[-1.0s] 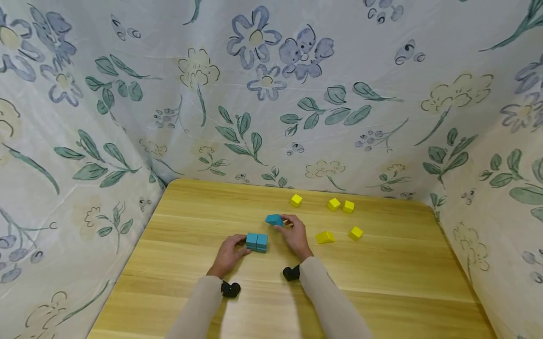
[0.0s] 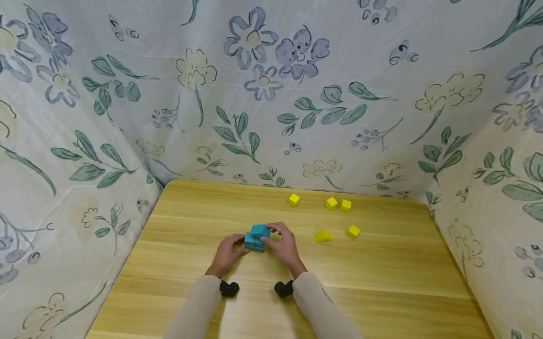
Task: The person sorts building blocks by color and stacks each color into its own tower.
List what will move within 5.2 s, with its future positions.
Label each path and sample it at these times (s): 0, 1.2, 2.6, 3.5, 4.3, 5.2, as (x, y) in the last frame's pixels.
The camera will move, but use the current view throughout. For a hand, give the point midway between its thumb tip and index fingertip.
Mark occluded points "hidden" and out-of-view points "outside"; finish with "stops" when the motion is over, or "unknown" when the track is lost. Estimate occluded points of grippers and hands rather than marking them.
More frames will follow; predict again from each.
left hand: (252, 245) (252, 244) (252, 244) (252, 245) (255, 228) (353, 236)
right hand: (266, 233) (260, 237) (260, 237) (271, 236) (316, 234) (364, 238)

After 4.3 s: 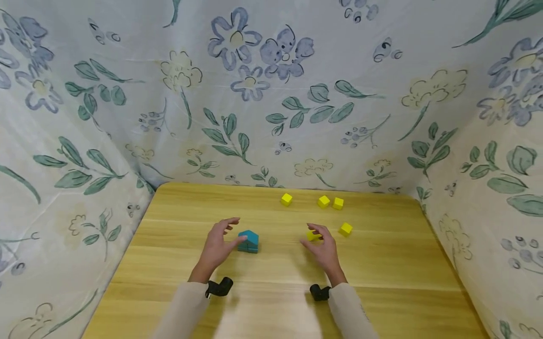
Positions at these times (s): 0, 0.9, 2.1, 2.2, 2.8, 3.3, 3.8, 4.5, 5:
yellow cube: (346, 229) (346, 229) (348, 231) (348, 231) (349, 236) (351, 239) (335, 239) (287, 251) (281, 253)
left hand: (247, 229) (344, 234) (351, 232) (351, 233) (352, 239) (355, 240) (337, 238) (289, 252) (283, 254)
right hand: (308, 233) (356, 235) (353, 233) (353, 233) (354, 239) (356, 241) (339, 240) (293, 254) (287, 256)

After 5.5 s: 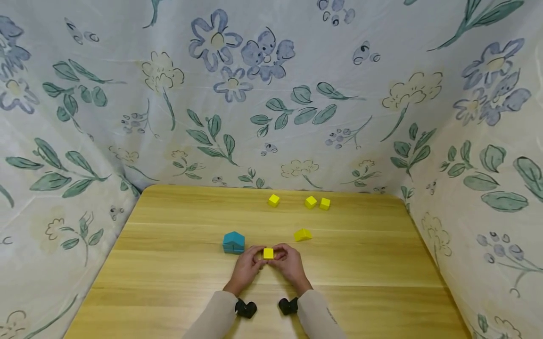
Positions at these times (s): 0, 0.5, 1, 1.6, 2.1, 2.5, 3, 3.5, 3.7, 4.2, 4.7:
right hand: (274, 257) (274, 257) (279, 255) (284, 224) (281, 204) (280, 202) (279, 202) (279, 202) (279, 202) (279, 204) (282, 211)

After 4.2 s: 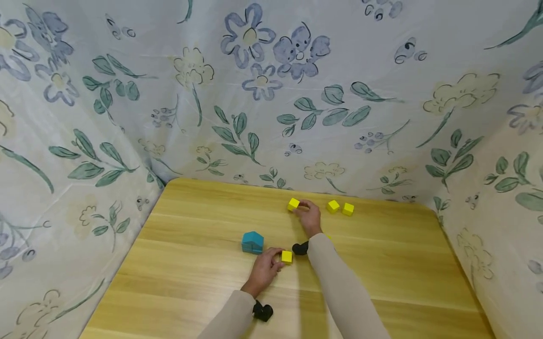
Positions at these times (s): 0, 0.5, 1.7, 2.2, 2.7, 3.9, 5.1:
yellow cube: (294, 204) (297, 213) (302, 253) (300, 256) stops
right hand: (300, 206) (304, 215) (309, 255) (306, 259) (305, 261) (308, 262) (359, 226)

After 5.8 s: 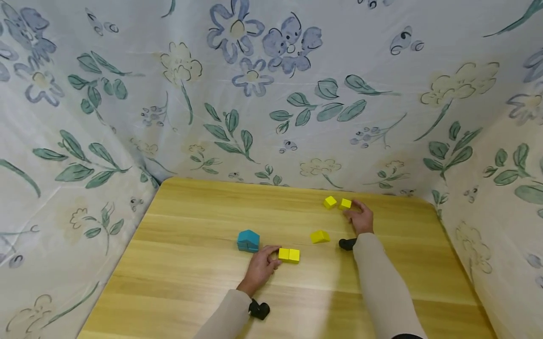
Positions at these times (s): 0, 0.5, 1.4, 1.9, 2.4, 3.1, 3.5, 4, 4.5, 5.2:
yellow cube: (345, 204) (345, 204) (346, 209) (346, 223) (342, 235) (323, 244) (314, 246) (299, 247) (290, 250) (287, 250)
right hand: (354, 205) (352, 206) (353, 211) (353, 226) (349, 238) (329, 248) (320, 249) (305, 249) (296, 251) (292, 252)

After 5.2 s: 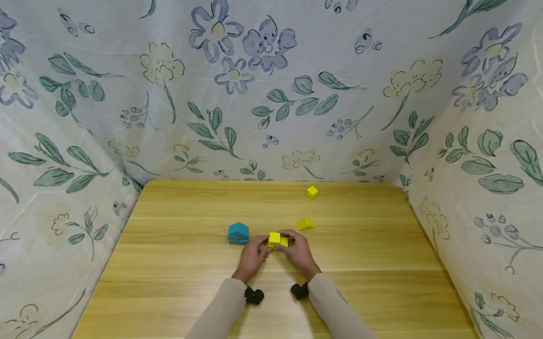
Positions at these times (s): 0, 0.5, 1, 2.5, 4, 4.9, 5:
right hand: (280, 240) (279, 241) (280, 241) (322, 201) (319, 194) stops

